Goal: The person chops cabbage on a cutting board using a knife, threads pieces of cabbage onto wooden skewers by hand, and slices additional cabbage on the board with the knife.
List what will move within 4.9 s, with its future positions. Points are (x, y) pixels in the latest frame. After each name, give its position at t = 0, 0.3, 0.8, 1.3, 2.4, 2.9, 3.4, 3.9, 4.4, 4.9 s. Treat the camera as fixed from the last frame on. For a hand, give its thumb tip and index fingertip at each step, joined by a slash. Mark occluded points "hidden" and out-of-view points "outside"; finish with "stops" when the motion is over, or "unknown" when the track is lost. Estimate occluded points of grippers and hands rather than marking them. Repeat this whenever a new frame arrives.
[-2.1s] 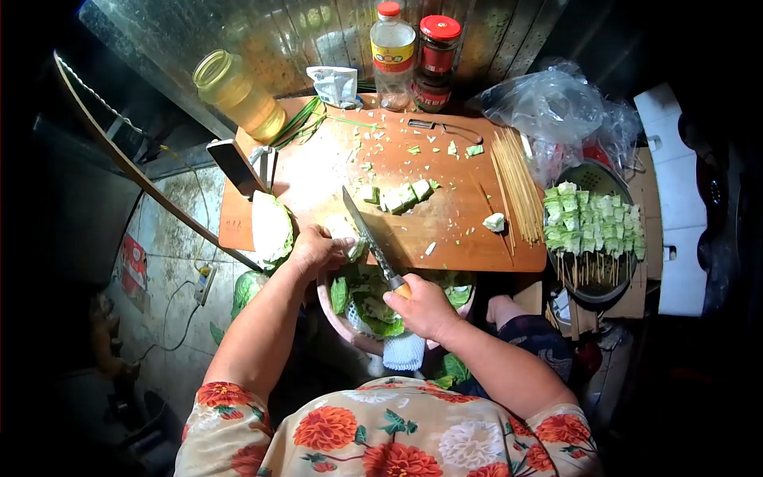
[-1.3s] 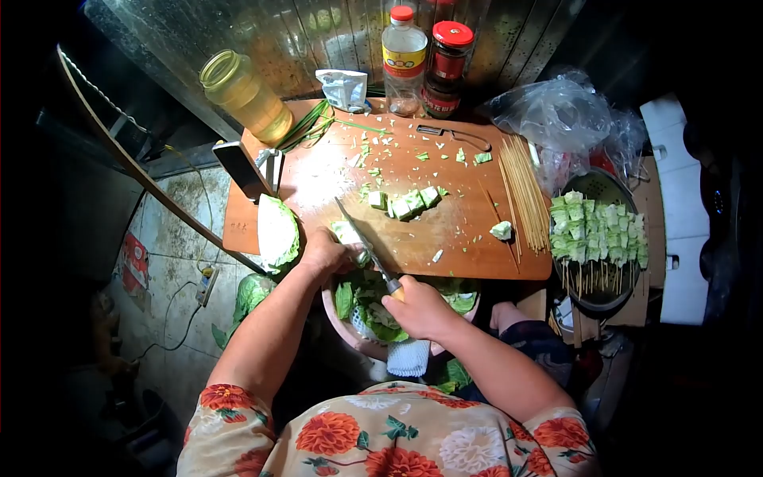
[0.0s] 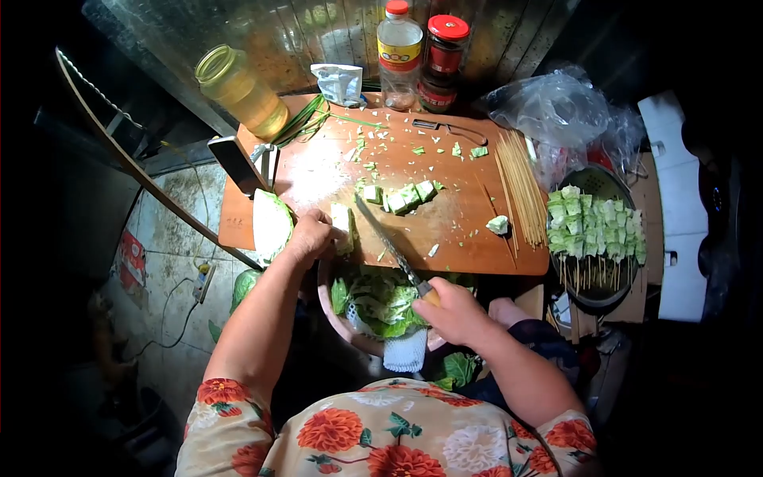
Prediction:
cleaver with wooden handle: (398, 254) (374, 250) (367, 246) (363, 241) (369, 252) (366, 236) (357, 253) (353, 249) (349, 238) (347, 241)
strip of cabbage: (342, 229) (343, 227) (343, 226) (342, 223) (341, 217) (336, 219) (332, 223) (332, 224) (329, 226) (326, 228)
left hand: (342, 233)/(331, 226) (348, 228)/(333, 227) (347, 229)/(334, 227) (346, 231)/(335, 227) (327, 220)/(332, 213) (329, 223)/(325, 215) (328, 228)/(321, 224) (330, 226)/(321, 227) (329, 230)/(320, 225) (326, 233)/(320, 229)
right hand: (416, 306)/(429, 297) (385, 302)/(399, 300) (378, 303)/(393, 296) (372, 289)/(388, 283) (385, 301)/(400, 291) (380, 283)/(393, 278) (381, 304)/(395, 294) (382, 294)/(397, 284) (375, 281)/(387, 273) (377, 287)/(388, 276)

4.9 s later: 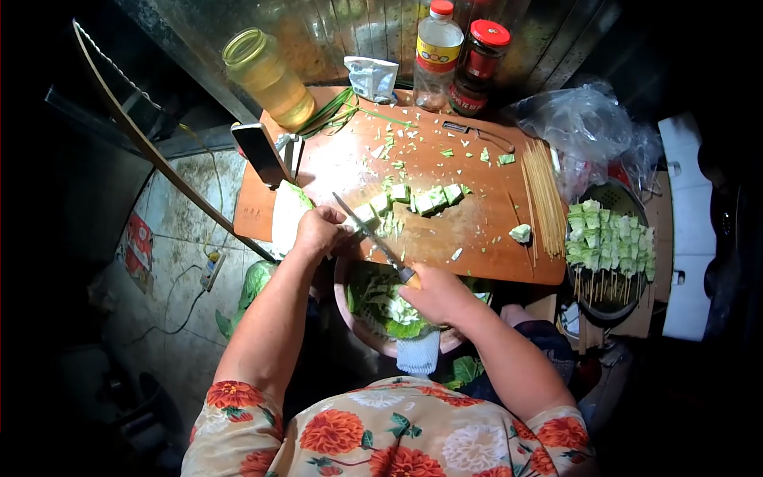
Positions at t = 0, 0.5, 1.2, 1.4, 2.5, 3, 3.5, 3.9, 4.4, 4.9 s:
cleaver with wooden handle: (374, 240) (371, 235) (415, 305) (417, 311) (425, 318) stops
wooden skewer with cabbage: (521, 234) (521, 234) (521, 234) (521, 234) (521, 234) (521, 234) (521, 234) (519, 232) (442, 245) (439, 239)
pale cabbage chunk: hidden hidden (336, 219) (387, 229) (480, 234) (470, 234) (449, 225) (430, 203) (393, 176) (387, 168)
left hand: (350, 229)/(344, 225) (348, 230)/(342, 223) (340, 227)/(326, 204) (387, 250)/(369, 212) (477, 241)/(467, 229) (463, 231)/(458, 230) (438, 213)/(440, 217) (419, 196)/(419, 194) (377, 172)/(385, 175) (376, 166)/(376, 159)
right hand: (403, 289)/(413, 278) (397, 279)/(406, 274) (452, 339)/(455, 326) (461, 348)/(454, 336) (495, 249)/(492, 232) (489, 245)/(485, 231) (537, 244)/(538, 242) (524, 247)/(529, 251) (462, 272)/(467, 275) (461, 271)/(466, 274)

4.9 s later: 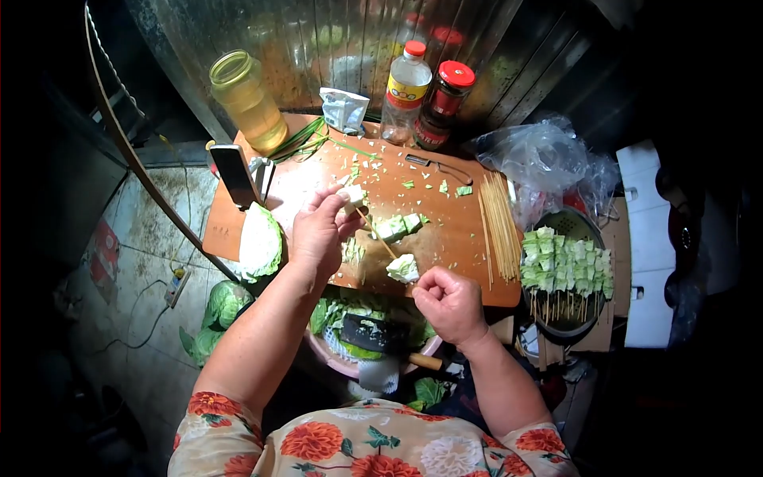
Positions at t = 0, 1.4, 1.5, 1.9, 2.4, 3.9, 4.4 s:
wooden skewer with cabbage: (398, 262) (400, 246) (399, 246) (379, 258) (381, 254) (404, 237) (403, 250)
pale cabbage chunk: (353, 197) (396, 235) (394, 236) (375, 251) (379, 247) (405, 238) (401, 249)
cabbage chunk: hidden (329, 237) (330, 238) (339, 201) (341, 188) (401, 218) (399, 230)
cabbage chunk: (344, 229) (344, 229) (344, 229) (344, 229) (344, 229) (345, 225) (358, 219)
left hand: (343, 194)/(343, 188) (324, 238)/(324, 230) (328, 244)/(324, 237) (335, 202)/(328, 199) (340, 197)/(332, 178) (343, 223)/(338, 215) (359, 224)/(349, 215)
right hand: (418, 291)/(423, 294) (414, 278)/(417, 281) (413, 278)/(416, 281) (398, 294)/(403, 297) (402, 294)/(406, 296) (421, 281)/(423, 285) (418, 291)/(420, 292)

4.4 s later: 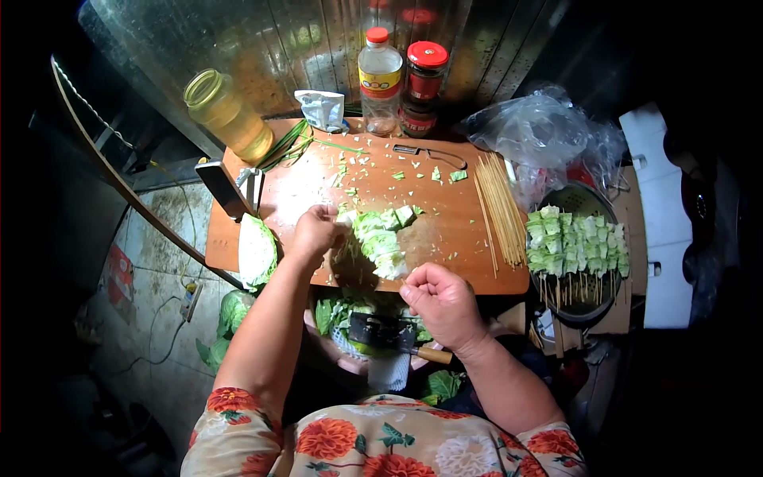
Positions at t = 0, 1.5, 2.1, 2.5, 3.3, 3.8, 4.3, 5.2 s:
wooden skewer with cabbage: (381, 249) (359, 240) (357, 245) (374, 230) (403, 235) (368, 241) (382, 238) (372, 210)
pale cabbage chunk: (381, 248) (374, 243) (367, 248) (383, 236) (399, 241) (376, 244) (387, 242) (390, 228)
cabbage chunk: (372, 230) (365, 223) (358, 227) (374, 218) (390, 223) (365, 227) (379, 222) (382, 207)
cabbage chunk: (347, 218) (353, 205) (348, 213) (365, 201) (382, 208) (355, 213) (372, 206) (372, 191)
cabbage chunk: hidden hidden hidden hidden (354, 198) (341, 183) (360, 184) (369, 173)
left hand: (347, 223)/(338, 215) (330, 185)/(345, 184) (336, 195)/(362, 209) (331, 183)/(361, 190) (357, 202)/(351, 195) (337, 188)/(334, 174) (348, 187)/(347, 175) (347, 183)/(364, 174)
right hand: (403, 291)/(406, 292) (394, 292)/(401, 295) (387, 293)/(388, 299) (398, 270)/(393, 282) (418, 279)/(414, 291) (396, 284)/(393, 296) (405, 282)/(399, 296) (412, 273)/(404, 286)

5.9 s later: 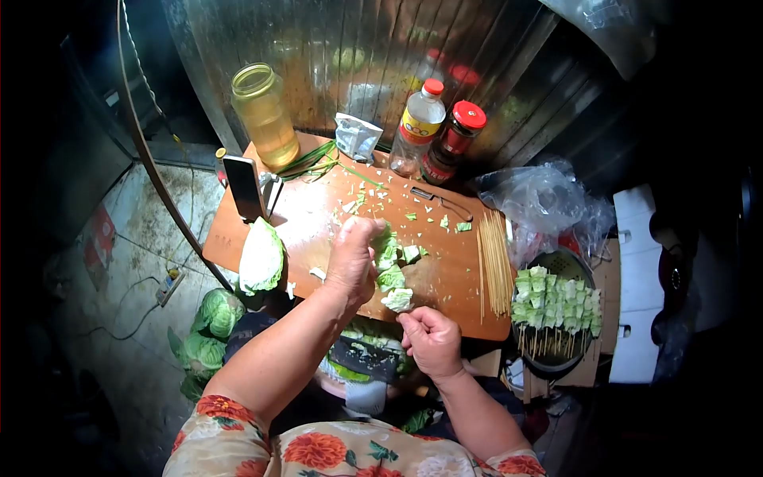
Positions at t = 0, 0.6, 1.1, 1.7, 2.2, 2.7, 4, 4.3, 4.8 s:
wooden skewer with cabbage: (389, 268) (430, 260) (545, 252) (584, 309) stops
wooden skewer: hidden hidden hidden hidden hidden hidden (444, 288) (407, 280) (408, 280)
pale cabbage chunk: (391, 279) (426, 269) (534, 255) hidden hidden hidden hidden hidden hidden
cabbage chunk: (386, 259) (423, 252) (536, 242) hidden hidden hidden hidden hidden hidden
cabbage chunk: (384, 243) (421, 238) (537, 231) hidden hidden hidden hidden hidden hidden
cabbage chunk: (381, 230) (419, 224) (539, 221) hidden hidden hidden hidden hidden hidden
cabbage chunk: hidden hidden hidden hidden hidden (381, 257) (390, 231) (383, 222) (381, 218)
left hand: (378, 222)/(374, 227) (388, 216)/(393, 227) (403, 245)/(405, 239) (416, 260)/(418, 255) (412, 258)/(411, 252) (378, 256)/(371, 246) (385, 236)/(384, 225) (376, 226)/(373, 215) (375, 222)/(372, 210)
right hand: (401, 319)/(403, 328) (435, 309)/(423, 313) (529, 290)/(522, 287) (566, 332)/(566, 334) (567, 333)/(567, 337) (501, 317)/(507, 303) (449, 304)/(453, 305) (423, 323)/(430, 322) (427, 323)/(429, 326)

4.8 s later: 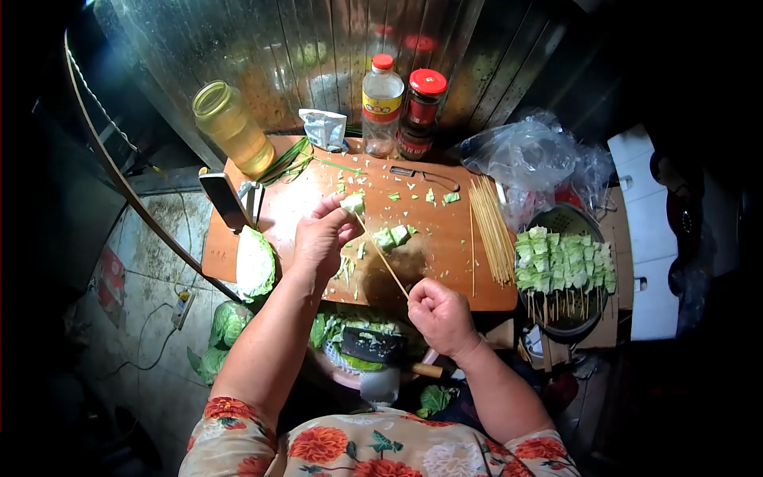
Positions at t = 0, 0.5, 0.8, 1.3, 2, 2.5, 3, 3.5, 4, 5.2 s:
wooden skewer: (386, 262) (407, 261) (421, 237) (431, 233) (390, 255) (399, 254) (424, 243) (444, 237) (413, 249) (415, 254)
cabbage chunk: (353, 204) (393, 229) (429, 258) (440, 257) (405, 278) (412, 278) (431, 262) (452, 262) (427, 275) (423, 276)
cabbage chunk: (385, 240) (386, 238) (386, 237) (386, 235) (362, 207) (381, 218) (427, 248) (449, 247) (422, 260) (419, 262)
cabbage chunk: (399, 235) (399, 235) (399, 235) (399, 235) (399, 235) (399, 235) (400, 234) (400, 233) (388, 205) (414, 251)
left hand: (346, 210)/(343, 198) (388, 238)/(385, 220) (406, 253)/(416, 233) (385, 239)/(379, 230) (355, 209)/(353, 199) (377, 222)/(376, 211) (391, 235)/(402, 217) (399, 232)/(387, 226) (379, 205)/(377, 199) (398, 240)/(403, 240)
right hand: (413, 305)/(415, 307) (420, 298)/(422, 301) (434, 274)/(434, 281) (445, 277)/(444, 283) (412, 296)/(414, 300) (416, 294)/(420, 299) (436, 279)/(437, 285) (460, 280)/(458, 286) (434, 291)/(434, 295) (428, 293)/(430, 298)

